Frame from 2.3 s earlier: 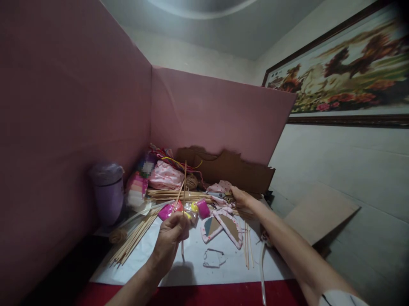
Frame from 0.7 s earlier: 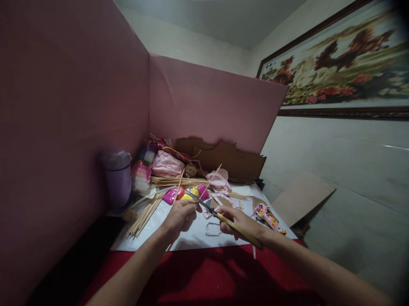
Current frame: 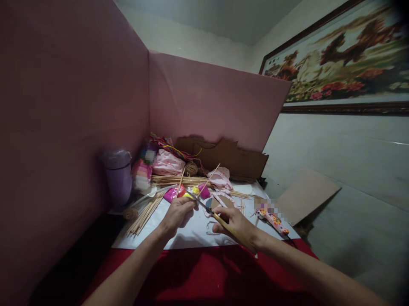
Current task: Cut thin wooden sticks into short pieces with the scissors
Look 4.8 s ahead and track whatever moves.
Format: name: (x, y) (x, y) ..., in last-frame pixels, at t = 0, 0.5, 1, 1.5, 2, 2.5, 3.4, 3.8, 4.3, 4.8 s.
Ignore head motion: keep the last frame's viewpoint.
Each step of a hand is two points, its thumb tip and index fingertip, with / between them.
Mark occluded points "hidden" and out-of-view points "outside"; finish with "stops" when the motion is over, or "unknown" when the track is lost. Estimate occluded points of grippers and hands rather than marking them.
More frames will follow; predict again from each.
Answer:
gold-handled scissors: (216, 217) (216, 217) (213, 220) (213, 220) (214, 219) (215, 218) (220, 196) (218, 208) (215, 194) (215, 194)
thin wooden stick: (195, 201) (195, 200) (192, 203) (193, 200) (194, 198) (194, 200) (187, 195) (192, 195) (199, 202) (200, 208)
left hand: (197, 202)/(197, 208) (197, 205)/(197, 208) (195, 208)/(187, 209) (196, 202)/(187, 209) (196, 199)/(190, 208) (198, 201)/(191, 209) (191, 193)/(190, 196) (195, 195)/(195, 202) (196, 207)/(200, 209) (198, 213)/(202, 213)
right hand: (210, 229)/(213, 225) (208, 228)/(213, 227) (206, 237)/(213, 229) (203, 236)/(211, 226) (205, 237)/(213, 224) (206, 239)/(213, 225) (222, 200)/(225, 198) (225, 204)/(223, 205) (212, 212)/(213, 211) (213, 209)/(209, 203)

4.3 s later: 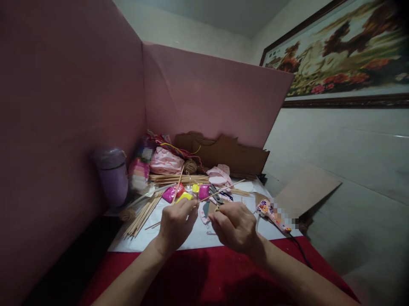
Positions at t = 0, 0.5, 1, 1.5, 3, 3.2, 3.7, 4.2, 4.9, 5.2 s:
thin wooden stick: (198, 202) (200, 209) (200, 211) (200, 210) (192, 209) (186, 210) (184, 215) (188, 210) (187, 211) (180, 217)
left hand: (196, 207)/(200, 209) (198, 215)/(202, 213) (198, 213)/(203, 213) (199, 211)/(200, 215) (186, 191)/(188, 195) (190, 193)/(193, 195) (185, 190)/(186, 195) (191, 194)/(192, 202) (189, 193)/(194, 194) (182, 187)/(184, 192)
right hand: (213, 213)/(214, 212) (214, 210)/(209, 203) (209, 209)/(212, 208) (208, 209)/(214, 212) (195, 222)/(186, 222) (184, 245)/(183, 234) (202, 206)/(197, 216) (192, 222)/(187, 225) (192, 221)/(188, 225) (228, 187)/(225, 190)

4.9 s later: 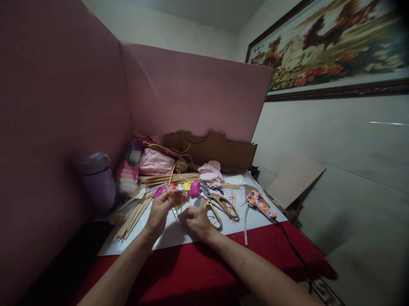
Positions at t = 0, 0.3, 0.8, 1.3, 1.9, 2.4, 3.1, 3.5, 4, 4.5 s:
short wooden stick: (169, 186) (169, 185) (167, 186) (166, 185) (162, 182) (164, 187) (165, 188) stops
thin wooden stick: (176, 209) (168, 215) (166, 215) (160, 214) hidden hidden hidden hidden hidden hidden
thin wooden stick: hidden hidden hidden (186, 176) (170, 176) (189, 166) (184, 180) stops
left hand: (177, 191)/(182, 192) (169, 186)/(172, 191) (168, 187)/(171, 192) (159, 184)/(163, 190) (153, 183)/(158, 191) (159, 184)/(164, 190) (175, 191)/(180, 195) (182, 194)/(187, 194) (183, 196)/(184, 195) (183, 198)/(182, 205)
right hand: (182, 219)/(179, 222) (216, 182)/(214, 186) (247, 185)/(244, 186) (200, 177)/(200, 178) (169, 175)/(172, 178) (186, 161)/(188, 165) (178, 201)/(179, 203) (180, 211)/(179, 213) (178, 213)/(176, 217) (179, 215)/(174, 219)

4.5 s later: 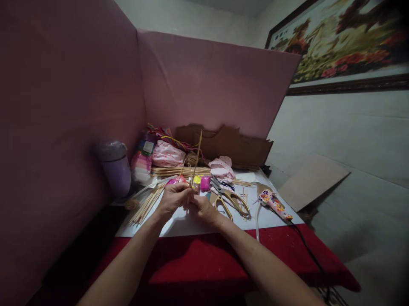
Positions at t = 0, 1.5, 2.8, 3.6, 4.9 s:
gold-handled scissors: (225, 196) (225, 196) (229, 196) (215, 198) (211, 204)
thin wooden stick: (194, 173) (182, 173) (185, 172) (191, 172) (194, 193)
right hand: (189, 206)/(185, 209) (189, 201)/(189, 205) (227, 202)/(226, 193) (214, 215)/(215, 195) (217, 213)/(211, 209)

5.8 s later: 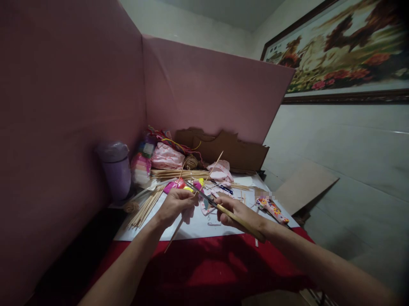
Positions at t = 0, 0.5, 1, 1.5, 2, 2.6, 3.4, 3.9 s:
gold-handled scissors: (220, 207) (220, 210) (216, 208) (214, 210) (216, 210) (217, 214) (224, 196) hidden
thin wooden stick: (196, 195) (197, 194) (196, 191) (194, 191) (195, 190) (196, 195) (190, 187) (199, 192)
left hand: (200, 198)/(197, 206) (200, 199)/(197, 207) (197, 193)/(197, 200) (195, 193)/(189, 202) (198, 193)/(194, 202) (196, 199)/(191, 207) (194, 187)/(193, 193) (199, 196)/(196, 205)
right hand: (221, 217)/(213, 213) (213, 223)/(213, 217) (204, 216)/(212, 212) (204, 226)/(208, 209) (205, 221)/(213, 211) (209, 234)/(210, 211) (223, 195)/(222, 190) (207, 194)/(202, 186)

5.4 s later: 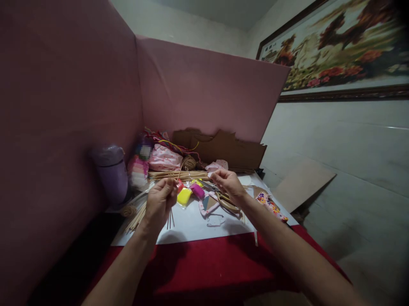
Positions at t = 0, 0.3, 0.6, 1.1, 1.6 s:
bunch of short wooden sticks: (169, 206) (175, 195) (188, 192) (197, 202) (189, 213)
left hand: (176, 180)/(178, 186) (173, 181)/(171, 182) (173, 181)/(171, 180) (171, 192)/(171, 190) (153, 202)/(151, 201)
right hand: (211, 174)/(212, 180) (177, 205)/(188, 210) (184, 197)/(186, 207) (193, 197)/(192, 208) (183, 208)/(186, 221)

